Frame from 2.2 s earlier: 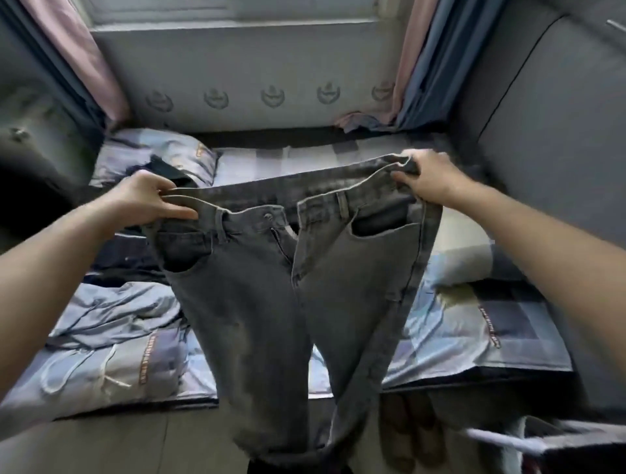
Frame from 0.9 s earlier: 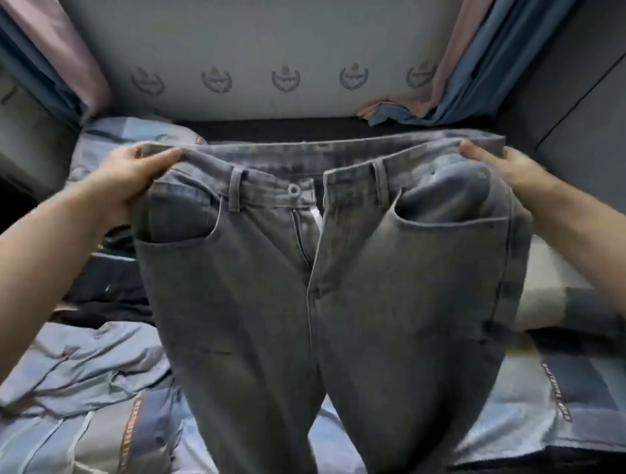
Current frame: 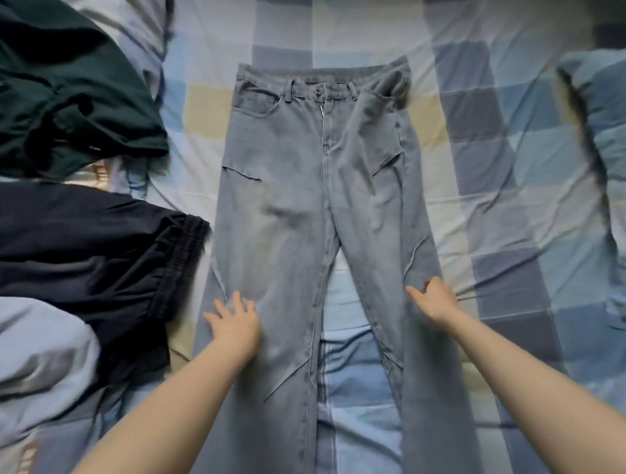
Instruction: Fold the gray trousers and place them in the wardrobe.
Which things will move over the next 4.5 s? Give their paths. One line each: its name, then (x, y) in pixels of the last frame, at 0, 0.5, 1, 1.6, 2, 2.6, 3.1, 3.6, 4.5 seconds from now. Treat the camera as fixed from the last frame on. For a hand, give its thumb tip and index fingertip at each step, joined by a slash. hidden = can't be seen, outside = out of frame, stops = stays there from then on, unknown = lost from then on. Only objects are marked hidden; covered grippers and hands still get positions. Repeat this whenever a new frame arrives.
gray denim trousers: (313, 254) (316, 263) (334, 281) (379, 303) (375, 305) (360, 310) (327, 300) (325, 307) (330, 287)
left hand: (245, 323)/(245, 299) (379, 356)/(372, 357) (430, 394)/(429, 397) (402, 452)/(407, 457) outside outside outside/(198, 464) (214, 452)/(212, 444) (216, 262)/(211, 266)
right hand: (408, 289)/(428, 294) (438, 299)/(436, 305) (482, 345)/(502, 346) (527, 434)/(521, 429) outside/(509, 469) outside (388, 467)/outside (322, 416)/(321, 418) (334, 266)/(341, 272)

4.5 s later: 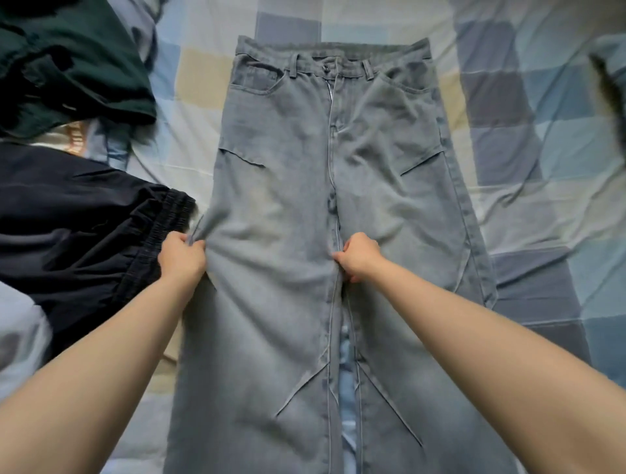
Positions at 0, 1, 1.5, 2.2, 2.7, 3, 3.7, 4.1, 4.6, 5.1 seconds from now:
gray denim trousers: (328, 279) (324, 224) (288, 227) (288, 228) (285, 235) (285, 245) (277, 260) (276, 273) (276, 286) (278, 306)
left hand: (199, 244)/(194, 248) (312, 140)/(318, 147) (275, 203)/(270, 193) (233, 179)/(232, 186) (228, 176)/(228, 182) (251, 218)/(238, 213) (215, 237)/(217, 248) (224, 314)/(215, 307) (247, 364)/(243, 357) (246, 456)/(245, 455)
right hand: (334, 255)/(341, 262) (347, 108)/(357, 102) (249, 146)/(254, 142) (338, 164)/(338, 179) (363, 200)/(360, 192) (346, 207)/(356, 198) (381, 203)/(375, 207) (340, 263)/(347, 276) (327, 319)/(322, 344) (342, 446)/(347, 445)

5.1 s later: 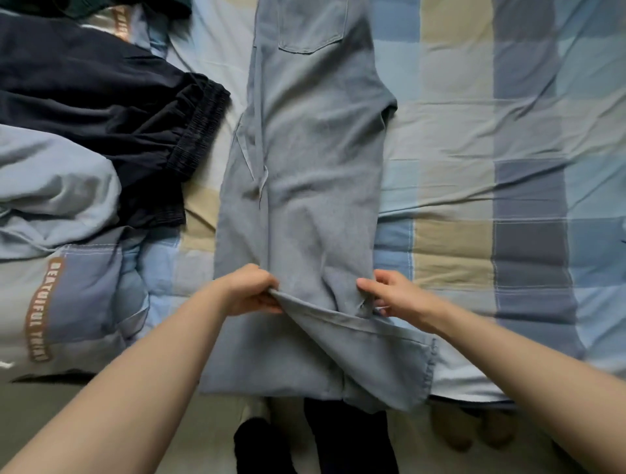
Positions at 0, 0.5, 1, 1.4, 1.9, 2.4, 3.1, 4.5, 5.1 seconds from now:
gray denim trousers: (308, 176) (292, 191) (292, 197) (290, 198) (292, 209) (296, 222) (277, 225) (313, 243) (320, 218)
left hand: (278, 293)/(278, 290) (241, 330)/(242, 323) (196, 379)/(201, 383) (199, 373)/(197, 380) (207, 397)/(213, 387) (210, 461)/(216, 434) (160, 216)/(181, 222) (228, 450)/(224, 444) (213, 373)/(202, 382)
right hand: (355, 285)/(358, 287) (313, 367)/(317, 360) (333, 381)/(335, 372) (334, 391)/(339, 400) (352, 374)/(343, 395) (318, 449)/(320, 436) (437, 236)/(389, 254) (388, 417)/(409, 447) (436, 374)/(442, 381)

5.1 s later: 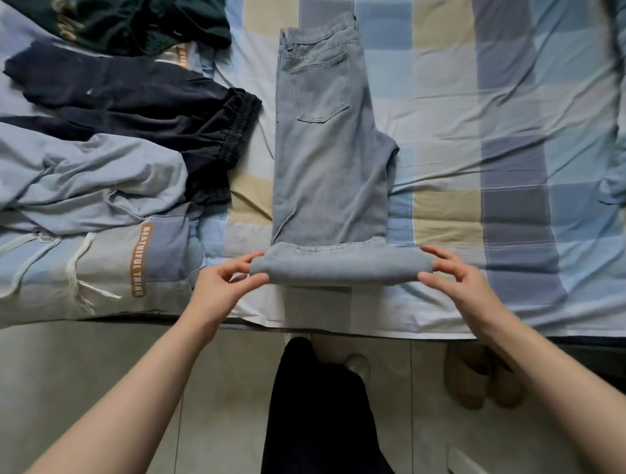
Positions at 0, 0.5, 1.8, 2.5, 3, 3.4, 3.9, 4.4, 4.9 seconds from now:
gray denim trousers: (333, 171) (326, 135) (331, 139) (331, 128) (323, 132) (327, 141) (326, 137) (326, 136) (324, 144)
left hand: (265, 280)/(260, 280) (274, 117)/(270, 113) (319, 127)/(317, 96) (331, 185)/(352, 179) (339, 129)/(341, 129) (287, 141)/(292, 116) (280, 148)/(309, 142) (281, 156)/(303, 141) (275, 148)/(278, 170)
right hand: (419, 278)/(423, 281) (403, 111)/(402, 105) (385, 159)/(394, 160) (381, 144)/(386, 143) (355, 133)/(352, 153) (400, 149)/(399, 135) (369, 128)/(347, 125) (366, 142)/(344, 131) (377, 145)/(374, 171)

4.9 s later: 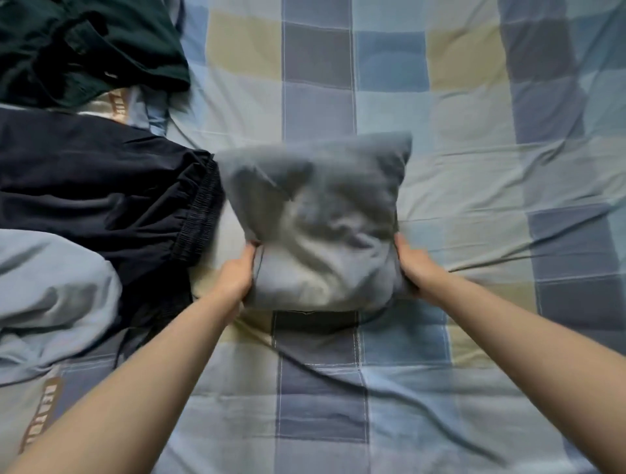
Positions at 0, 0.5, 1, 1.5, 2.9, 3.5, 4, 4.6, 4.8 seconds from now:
gray denim trousers: (321, 227) (317, 227) (318, 238) (313, 230) (324, 293) outside hidden hidden hidden
left hand: (253, 240)/(258, 261) (251, 252)/(254, 253) (254, 216)/(250, 223) (252, 206)/(235, 205) (257, 291)/(250, 289) unknown
right hand: (396, 230)/(389, 256) (397, 213)/(396, 227) (379, 162)/(374, 177) (371, 161)/(376, 176) (415, 277)/(422, 272) unknown

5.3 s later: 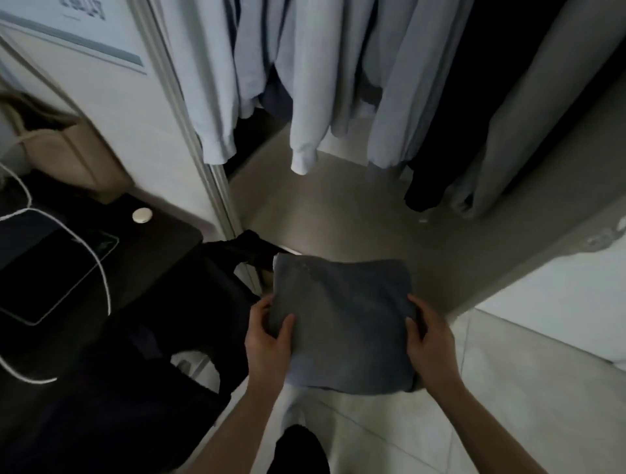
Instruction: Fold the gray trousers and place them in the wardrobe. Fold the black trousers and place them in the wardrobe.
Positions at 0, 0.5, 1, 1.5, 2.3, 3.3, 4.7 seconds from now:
gray denim trousers: (344, 324) (377, 239) (377, 244) (395, 243) (382, 249) (382, 249) hidden
black trousers: (147, 366) (147, 366) (147, 366) (147, 366) (147, 366) (164, 356) (156, 330)
left hand: (291, 317)/(277, 298) (333, 239)/(326, 218) (342, 270)/(356, 249) (362, 264)/(370, 255) (333, 306)/(334, 278) outside outside
right hand: (409, 319)/(410, 295) (408, 257)/(421, 244) (372, 282)/(373, 254) (402, 276)/(401, 265) (373, 320)/(375, 280) (89, 381)/(79, 354) (156, 253)/(156, 254)

